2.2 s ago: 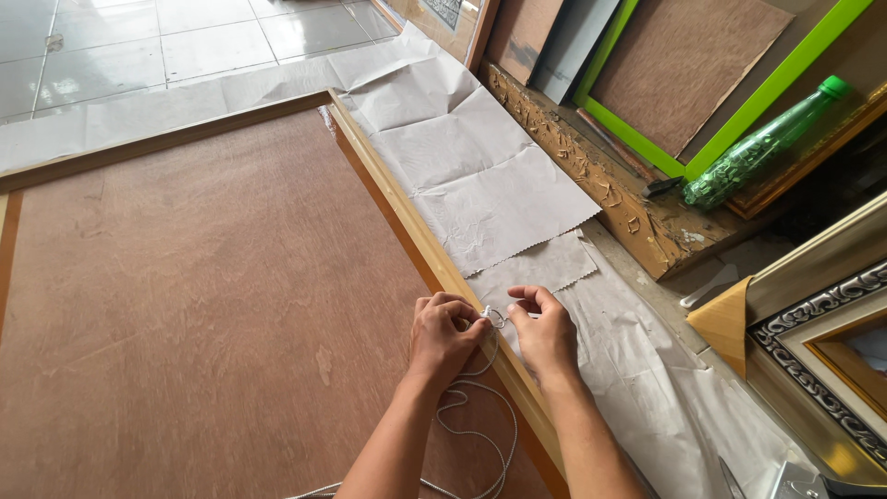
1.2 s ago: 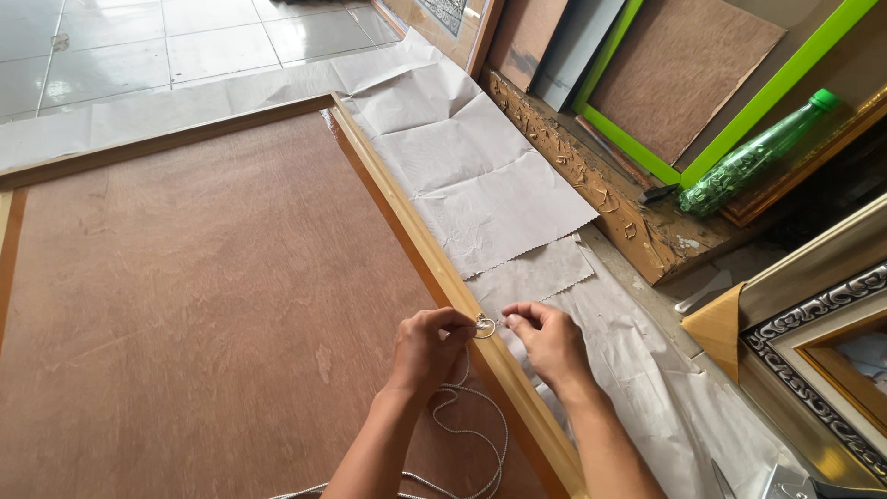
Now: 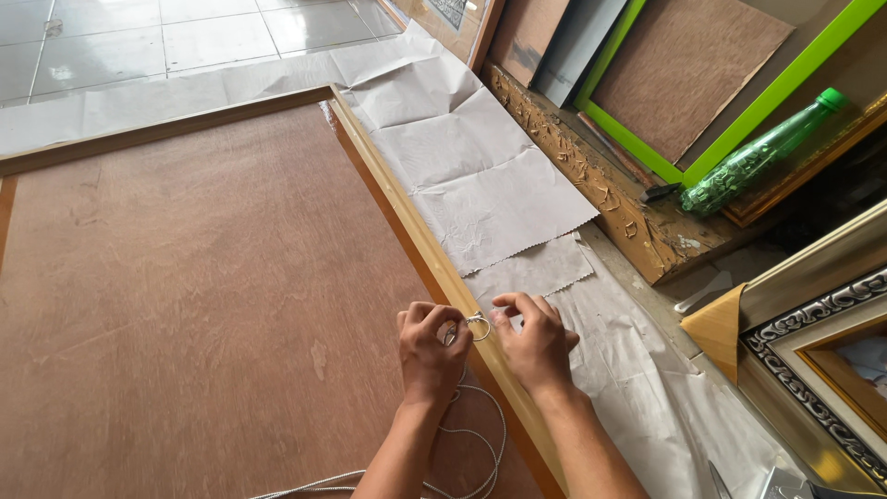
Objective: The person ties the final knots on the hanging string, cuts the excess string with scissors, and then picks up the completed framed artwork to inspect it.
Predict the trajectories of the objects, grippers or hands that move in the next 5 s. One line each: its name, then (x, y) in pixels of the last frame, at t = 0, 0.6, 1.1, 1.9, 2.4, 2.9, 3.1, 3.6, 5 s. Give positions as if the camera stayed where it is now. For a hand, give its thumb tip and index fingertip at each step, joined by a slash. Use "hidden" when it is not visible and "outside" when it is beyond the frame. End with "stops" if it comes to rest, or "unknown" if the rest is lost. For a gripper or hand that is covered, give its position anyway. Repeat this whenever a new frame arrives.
white hanging string: (462, 388) (477, 391) (389, 473) (412, 481) (359, 480) (328, 491) (328, 498) outside (337, 470)
black-handled scissors: (722, 485) (722, 485) outside outside (603, 476) outside outside (465, 488) (600, 405)
left hand: (462, 327)/(461, 322) (481, 332)/(475, 333) (470, 435)/(474, 463) (515, 420)/(514, 421) (449, 397)/(446, 405) (410, 397)/(414, 398) (416, 403)/(420, 404) (423, 415)/(425, 415) (477, 470)/(447, 461)
right hand: (496, 313)/(497, 304) (492, 322)/(489, 331) (634, 437)/(625, 429) outside outside/(578, 494) outside outside (471, 477)/outside (593, 418)/(625, 386)

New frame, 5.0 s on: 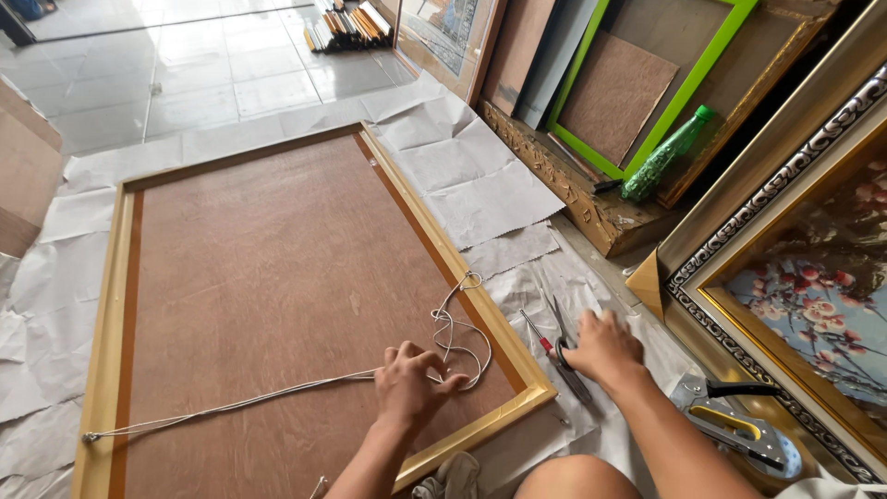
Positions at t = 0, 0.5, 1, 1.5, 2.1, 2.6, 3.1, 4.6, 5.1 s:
white hanging string: (366, 376) (388, 376) (446, 384) (468, 361) (471, 363) (470, 362) (472, 359) (360, 398) (356, 383)
left hand: (466, 379)/(445, 376) (460, 370)/(468, 377) (462, 288)/(463, 286) (456, 272)/(457, 269) (468, 282)/(465, 287) (468, 276)/(466, 282) (464, 268)/(466, 270) (437, 392)/(415, 354) (431, 380)/(425, 366)
right hand: (559, 352)/(584, 330) (524, 331)/(526, 330) (468, 280)/(468, 275) (475, 281)/(475, 278) (473, 276)/(475, 278) (473, 279)/(465, 272) (518, 282)/(511, 275) (420, 363)/(418, 365) (430, 358)/(425, 353)

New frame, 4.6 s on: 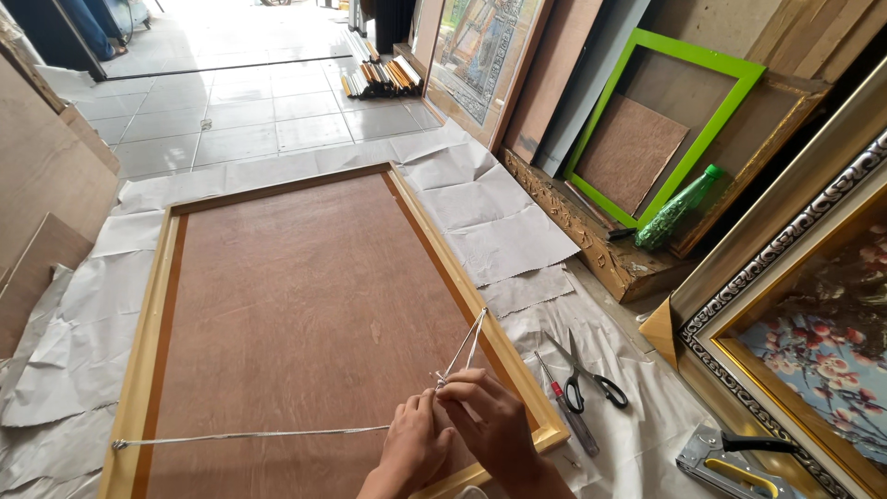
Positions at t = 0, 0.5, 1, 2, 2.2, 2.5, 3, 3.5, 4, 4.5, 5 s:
white hanging string: (377, 428) (373, 414) (445, 389) (445, 369) (444, 368) (441, 373) (441, 367) (438, 374) (436, 372) (436, 374) (494, 314)
left hand: (450, 430)/(429, 389) (445, 417)/(439, 402) (477, 324)/(480, 311) (484, 323)/(484, 317) (491, 328)/(482, 316) (486, 324)/(481, 319) (488, 324)/(486, 316) (486, 324)/(484, 317) (483, 323)/(481, 316) (483, 323)/(481, 317) (493, 318)/(491, 317)
right hand: (443, 395)/(441, 397) (449, 393)/(444, 387) (510, 316)/(511, 310) (490, 309)/(492, 315) (502, 310)/(501, 316) (506, 317)/(506, 323) (493, 312)/(495, 314) (499, 320)/(498, 326) (489, 340)/(491, 348) (489, 337)/(490, 345) (493, 326)/(493, 332)

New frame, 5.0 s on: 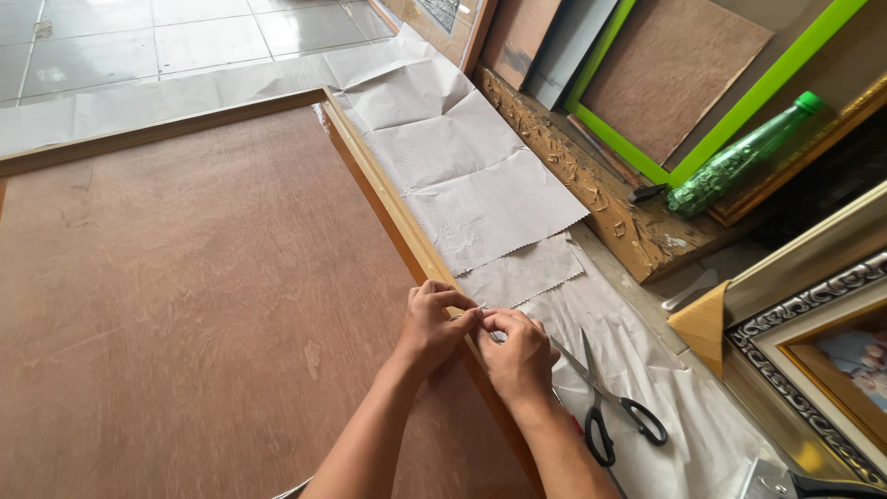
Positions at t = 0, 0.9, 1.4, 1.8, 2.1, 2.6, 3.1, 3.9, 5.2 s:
white hanging string: (478, 310) (413, 376) (417, 377) (418, 375) (418, 369) (417, 369) (417, 369) (398, 399) (391, 407)
black-handled scissors: (600, 394) (606, 384) (627, 367) (577, 352) (567, 360) (578, 343) (577, 336) (616, 317) (600, 336)
left hand: (478, 317)/(474, 314) (535, 330)/(552, 326) (535, 305)/(537, 299) (520, 276)/(525, 281) (531, 279)/(534, 284) (539, 295)/(539, 300) (540, 296)/(539, 303) (463, 314)/(461, 318) (460, 318)/(458, 312)
right hand: (478, 328)/(477, 335) (598, 414)/(622, 394) (617, 377)/(618, 357) (546, 371)/(543, 346) (530, 376)/(529, 366) (548, 349)/(548, 360) (555, 338)/(550, 359) (579, 342)/(608, 341) (482, 313)/(470, 309)

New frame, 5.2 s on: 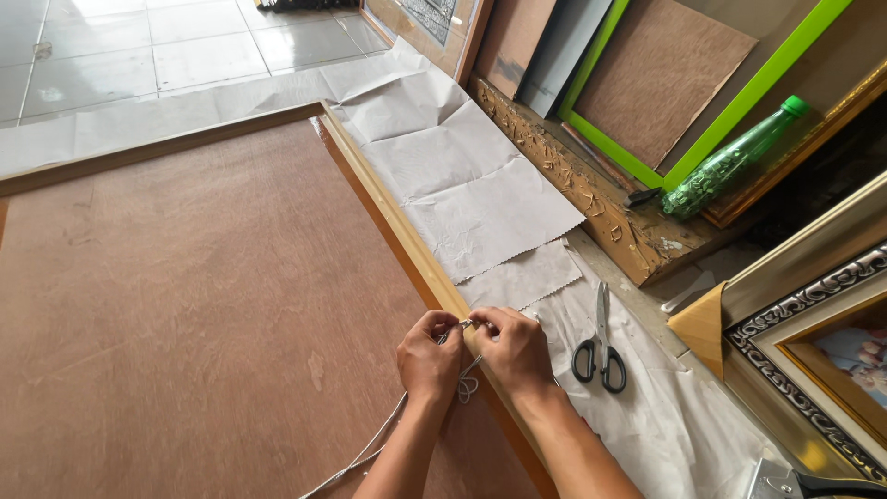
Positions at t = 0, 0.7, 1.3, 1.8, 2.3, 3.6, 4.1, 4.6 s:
left hand: (459, 328)/(458, 321) (465, 330)/(462, 332) (467, 328)/(464, 330) (471, 332)/(467, 324) (467, 329)/(464, 325) (458, 332)/(460, 333) stops

